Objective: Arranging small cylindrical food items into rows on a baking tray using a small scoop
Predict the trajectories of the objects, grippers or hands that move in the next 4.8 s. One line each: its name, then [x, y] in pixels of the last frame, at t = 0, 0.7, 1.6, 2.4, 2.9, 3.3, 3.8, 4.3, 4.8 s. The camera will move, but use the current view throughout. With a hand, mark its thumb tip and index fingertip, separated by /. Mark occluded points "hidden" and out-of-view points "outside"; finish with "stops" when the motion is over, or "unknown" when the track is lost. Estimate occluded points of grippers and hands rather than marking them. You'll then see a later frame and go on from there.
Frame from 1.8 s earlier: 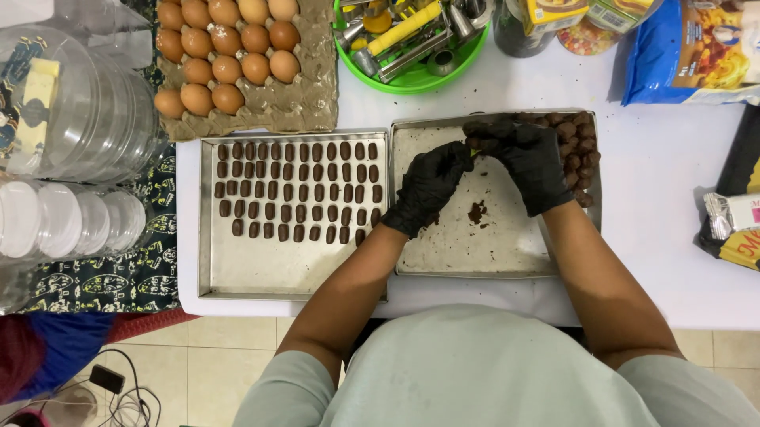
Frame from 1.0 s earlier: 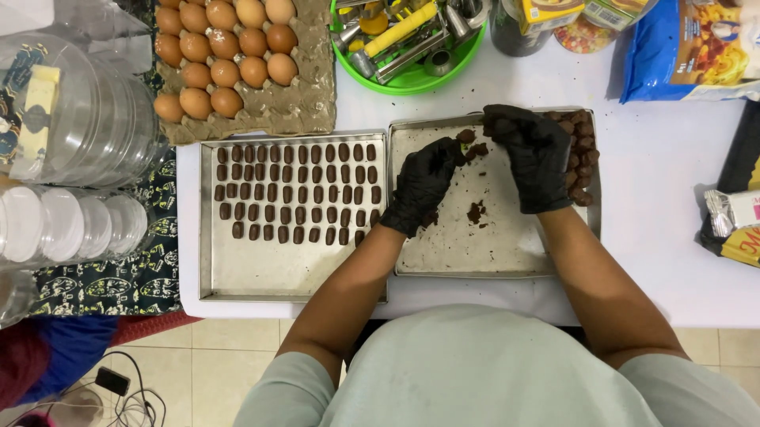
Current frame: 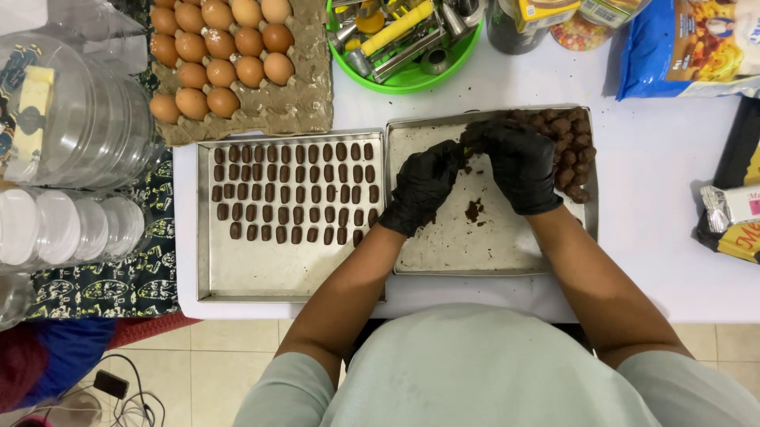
small lime-green scoop: [456, 140] [451, 133] hidden [465, 138] [450, 126] [446, 124] [429, 119] stops
chocolate dough piece: [459, 133] [454, 129] hidden [479, 133] [487, 126] [483, 122] [470, 124] hidden hidden
left hand: [455, 158]/[457, 141] [440, 151]/[438, 128] [457, 155]/[450, 139] [464, 152]/[457, 142] [443, 140]/[449, 144] [437, 139]/[446, 145] [426, 134]/[436, 139] stops
right hand: [484, 136]/[468, 139] [486, 128]/[479, 111] [476, 141]/[464, 123] [490, 131]/[488, 123] [498, 132]/[495, 122] [499, 136]/[493, 125] [493, 135]/[485, 122] [480, 150]/[470, 135] [476, 164]/[462, 148]

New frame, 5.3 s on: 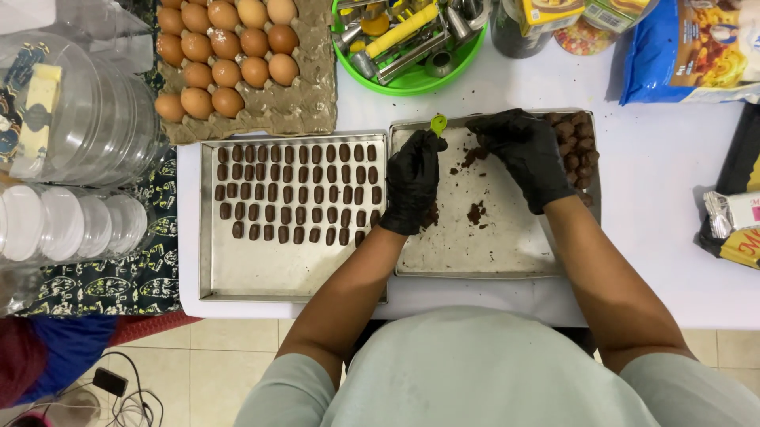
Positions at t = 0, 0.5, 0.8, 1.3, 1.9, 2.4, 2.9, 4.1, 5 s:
left hand: [433, 140]/[442, 145] [436, 142]/[445, 143] [436, 140]/[434, 133] [438, 140]/[435, 132] [440, 141]/[447, 142] [449, 153]/[458, 158] [454, 160]/[464, 158] [455, 166]/[459, 166] [460, 168]/[460, 167]
right hand: [487, 138]/[479, 121] [449, 135]/[456, 119] [445, 143]/[454, 121] [459, 164]/[462, 136] [472, 141]/[465, 117] [464, 148]/[472, 121] [464, 161]/[465, 128] [505, 153]/[489, 147] [479, 150]/[468, 140]

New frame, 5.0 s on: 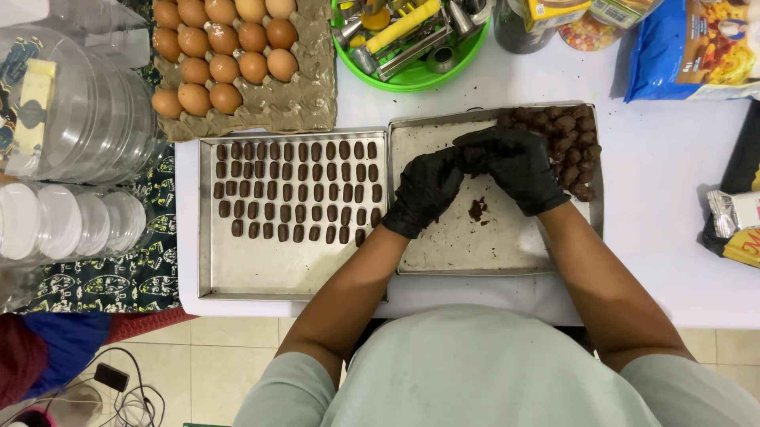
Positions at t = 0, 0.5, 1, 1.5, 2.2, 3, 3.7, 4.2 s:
left hand: [460, 165]/[461, 164] [469, 166]/[463, 166] [455, 158]/[458, 149] [467, 160]/[463, 154] [460, 152]/[459, 154] [461, 150]/[462, 144] [458, 148]/[462, 149] [459, 159]/[463, 164]
right hand: [480, 148]/[469, 137] [480, 148]/[468, 127] [475, 139]/[471, 128] [478, 132]/[467, 120] [465, 138]/[460, 126] [465, 135]/[463, 117] [467, 136]/[467, 116] [472, 141]/[473, 118]

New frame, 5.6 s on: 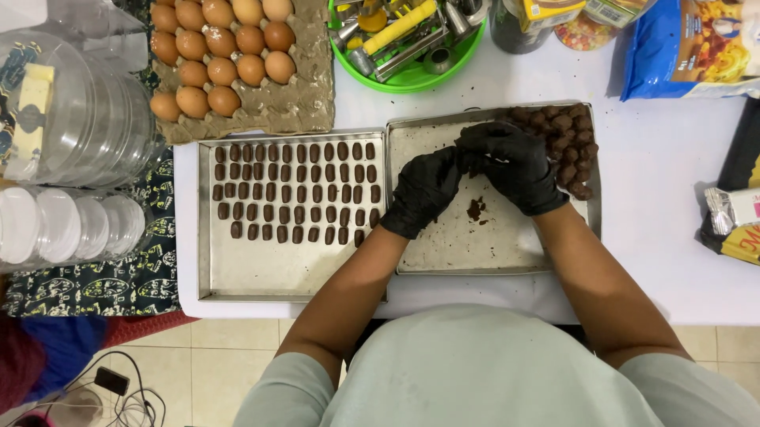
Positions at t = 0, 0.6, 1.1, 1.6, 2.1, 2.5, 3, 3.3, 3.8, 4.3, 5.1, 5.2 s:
small lime-green scoop: hidden hidden [465, 142] [461, 139] [455, 131] stops
chocolate dough piece: hidden hidden [485, 132] [519, 123] hidden hidden hidden hidden hidden hidden hidden hidden
left hand: [458, 167]/[461, 160] [465, 163]/[461, 162] [461, 156]/[455, 159] [449, 153]/[450, 156] [440, 146]/[450, 155] [440, 144]/[448, 156] [440, 142]/[446, 150] [443, 143]/[447, 151] stops
right hand: [459, 158]/[462, 138] [461, 151]/[469, 131] [469, 143]/[475, 114] [531, 143]/[528, 114] [525, 170]/[522, 155] [458, 183]/[468, 153] [449, 176]/[456, 144] [457, 165]/[461, 132] [459, 170]/[459, 135] [457, 174]/[453, 136] [496, 181]/[487, 156] [495, 189]/[479, 165]

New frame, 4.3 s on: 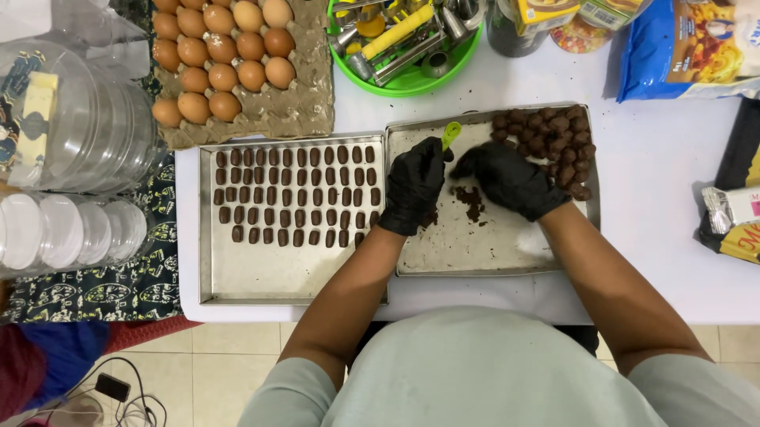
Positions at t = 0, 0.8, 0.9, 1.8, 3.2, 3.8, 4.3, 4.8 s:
small lime-green scoop: [450, 133] [451, 134] [451, 135] [455, 134] [465, 154] stops
chocolate dough piece: hidden hidden hidden [457, 205] [475, 150] [486, 151] [473, 150] [472, 151]
left hand: [439, 147]/[446, 155] [440, 150]/[449, 159] [440, 149]/[449, 158] [441, 149]/[449, 160] [460, 163]/[460, 160] [469, 166]/[469, 160] [464, 162]/[465, 164] [462, 172]/[463, 165]
right hand: [456, 177]/[451, 139] [495, 183]/[486, 159] [495, 191]/[478, 167] [475, 218]/[463, 201] [483, 145]/[473, 137] [473, 146]/[478, 120] [486, 146]/[479, 133] [477, 167]/[479, 140]

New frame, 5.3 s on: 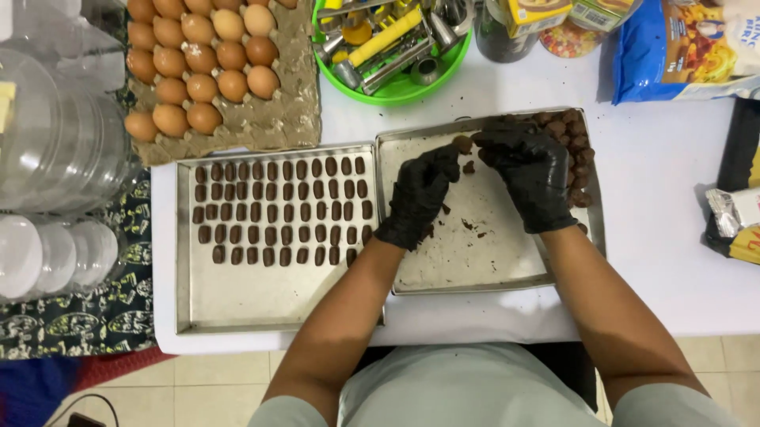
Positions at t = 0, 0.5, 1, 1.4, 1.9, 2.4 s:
small lime-green scoop: [458, 147] [467, 163] [464, 164] [462, 165] [467, 148] [454, 140]
chocolate dough piece: [462, 144] hidden hidden hidden [495, 136] hidden
left hand: [454, 165]/[458, 154] [466, 182]/[459, 170] [459, 183]/[460, 172] [457, 189]/[453, 160] [456, 170]/[451, 145] [447, 159]/[443, 133]
right hand: [471, 163]/[483, 123] [455, 164]/[472, 124] [479, 151]/[481, 133] [468, 158]/[476, 141] [486, 143]/[490, 127] [483, 157]/[479, 127]

